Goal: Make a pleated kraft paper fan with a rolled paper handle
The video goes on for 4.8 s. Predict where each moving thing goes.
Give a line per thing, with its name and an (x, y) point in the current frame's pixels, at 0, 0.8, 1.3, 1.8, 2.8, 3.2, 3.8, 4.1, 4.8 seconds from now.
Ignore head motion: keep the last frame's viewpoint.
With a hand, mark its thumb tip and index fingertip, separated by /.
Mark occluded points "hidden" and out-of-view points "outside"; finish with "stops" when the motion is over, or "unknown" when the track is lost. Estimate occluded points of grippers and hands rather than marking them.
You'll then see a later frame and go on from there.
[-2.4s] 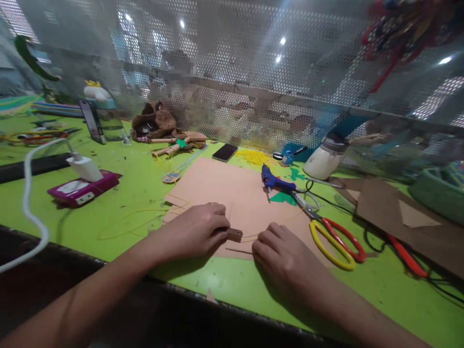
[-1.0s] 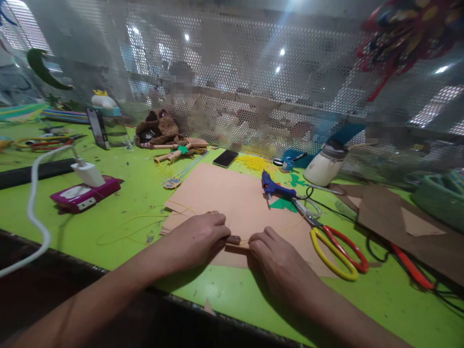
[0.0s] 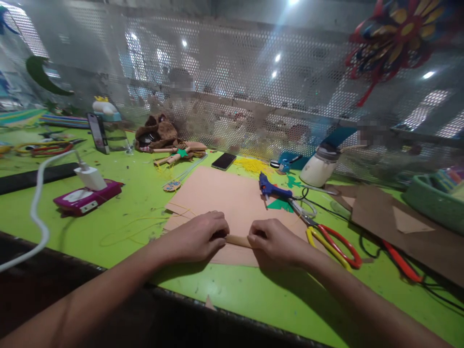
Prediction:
kraft paper handle sheet: (239, 241) (243, 242) (251, 243) (252, 243) (246, 242) (252, 244) (251, 244) (247, 243) (245, 242)
left hand: (225, 239)/(227, 242) (231, 239)/(234, 243) (233, 240)/(232, 243) (232, 240)/(235, 241) stops
right hand: (255, 238)/(254, 247) (254, 239)/(251, 242) (287, 251)/(291, 256) (299, 244)/(295, 246) (254, 243)/(249, 236) (290, 253)/(283, 248) (277, 256)/(269, 251) (260, 248)/(259, 253) (258, 246)/(256, 244)

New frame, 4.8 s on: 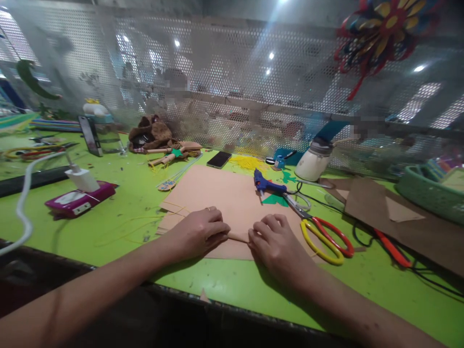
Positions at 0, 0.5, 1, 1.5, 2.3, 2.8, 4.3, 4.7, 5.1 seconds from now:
right hand: (251, 241)/(250, 239) (249, 241)/(255, 247) (249, 238)/(249, 244) (249, 237)/(249, 243) (249, 233)/(242, 235) (250, 233)/(242, 236) (257, 234)/(253, 239) stops

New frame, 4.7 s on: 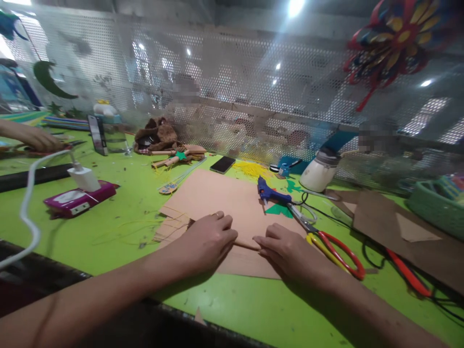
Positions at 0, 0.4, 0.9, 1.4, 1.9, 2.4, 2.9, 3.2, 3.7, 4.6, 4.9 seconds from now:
kraft paper handle sheet: (246, 246) (245, 243) (246, 241) (245, 240) (243, 239) (243, 239) (246, 238) (246, 236) (250, 232) stops
pleated kraft paper bundle: (191, 223) (191, 223) (190, 225) hidden hidden hidden hidden hidden hidden (198, 212) (197, 211)
left hand: (236, 242)/(230, 247) (234, 240)/(228, 245) (236, 238)/(228, 244) (234, 236)/(230, 240) (235, 234)/(233, 240) (227, 231)/(230, 231) (231, 237)/(228, 245) (233, 233)/(230, 242) (240, 228)/(235, 239) (236, 226)/(234, 233) (236, 230)/(234, 234)
right hand: (262, 250)/(259, 252) (261, 246)/(253, 243) (262, 241)/(262, 249) (263, 240)/(267, 248) (263, 239)/(269, 251) (262, 239)/(270, 253) (269, 241)/(266, 244) (269, 238)/(266, 243) (272, 231)/(271, 239) (274, 239)/(275, 250) (273, 239)/(272, 246)

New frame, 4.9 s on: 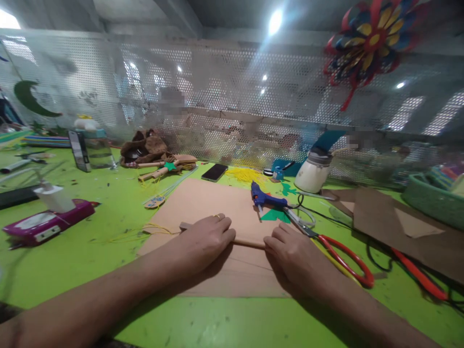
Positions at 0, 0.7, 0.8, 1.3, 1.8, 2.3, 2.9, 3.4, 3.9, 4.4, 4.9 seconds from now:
kraft paper handle sheet: (246, 243) (242, 264) (241, 263) (241, 263) (242, 262) (241, 258) (242, 257) (239, 254) stops
pleated kraft paper bundle: (185, 226) (177, 237) (178, 237) (176, 238) (176, 237) (171, 240) (171, 242) (170, 238) stops
left hand: (229, 244)/(228, 248) (220, 259)/(218, 268) (218, 260)/(218, 267) (216, 260)/(217, 265) (216, 258)/(216, 265) (217, 256)/(214, 265) (216, 258)/(218, 262) (216, 251)/(213, 260) (218, 250)/(215, 256) (219, 255)/(220, 255) (219, 255)/(219, 257)
right hand: (271, 251)/(272, 258) (271, 276)/(274, 288) (270, 275)/(275, 287) (289, 258)/(286, 258) (273, 268)/(282, 286) (272, 257)/(279, 269) (266, 250)/(258, 252) (266, 248)/(259, 243) (261, 253)/(258, 262) (261, 255)/(257, 259) (257, 257)/(260, 266)

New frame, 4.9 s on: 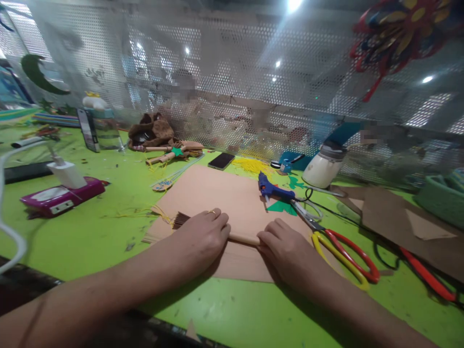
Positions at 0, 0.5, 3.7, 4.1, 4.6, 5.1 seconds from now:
kraft paper handle sheet: (243, 240) (243, 239) (239, 283) (240, 284) stops
pleated kraft paper bundle: (181, 220) (180, 220) (213, 213) stops
blue hot glue gun: (271, 190) (271, 190) (271, 190) (271, 189) (271, 185) (292, 229)
left hand: (225, 239)/(224, 241) (224, 239)/(224, 241) (238, 270)/(239, 256) (239, 264)/(236, 257) (243, 281)/(233, 260) (237, 270)/(237, 255)
right hand: (261, 244)/(264, 252) (264, 245)/(259, 246) (254, 303)/(247, 313) (285, 195)/(281, 195) (272, 192)/(271, 187) (299, 237)/(292, 258)

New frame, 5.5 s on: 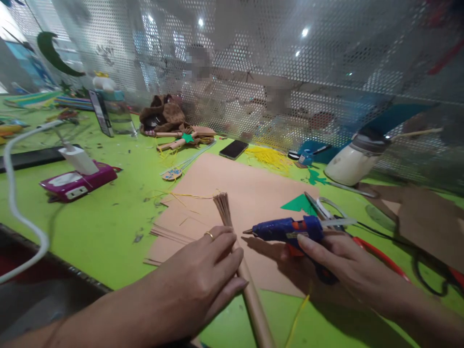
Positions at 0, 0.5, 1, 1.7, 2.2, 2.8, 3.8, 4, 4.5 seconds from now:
blue hot glue gun: (290, 231) (282, 228) (283, 233) (286, 238) (283, 233) stops
left hand: (248, 279)/(246, 267) (245, 279)/(245, 265) (245, 279)/(246, 265) (244, 277)/(245, 266) (243, 277)/(243, 271) (244, 276)/(241, 275) (244, 275)/(249, 271) (244, 275)/(246, 274) (243, 274)/(244, 273)
right hand: (297, 242)/(290, 262) (289, 246)/(282, 248) (287, 252)/(288, 271) (292, 253)/(302, 279) (286, 239)/(303, 271) (285, 235)/(297, 267) (285, 239)/(303, 271) (279, 233)/(295, 263) (281, 236)/(292, 265)

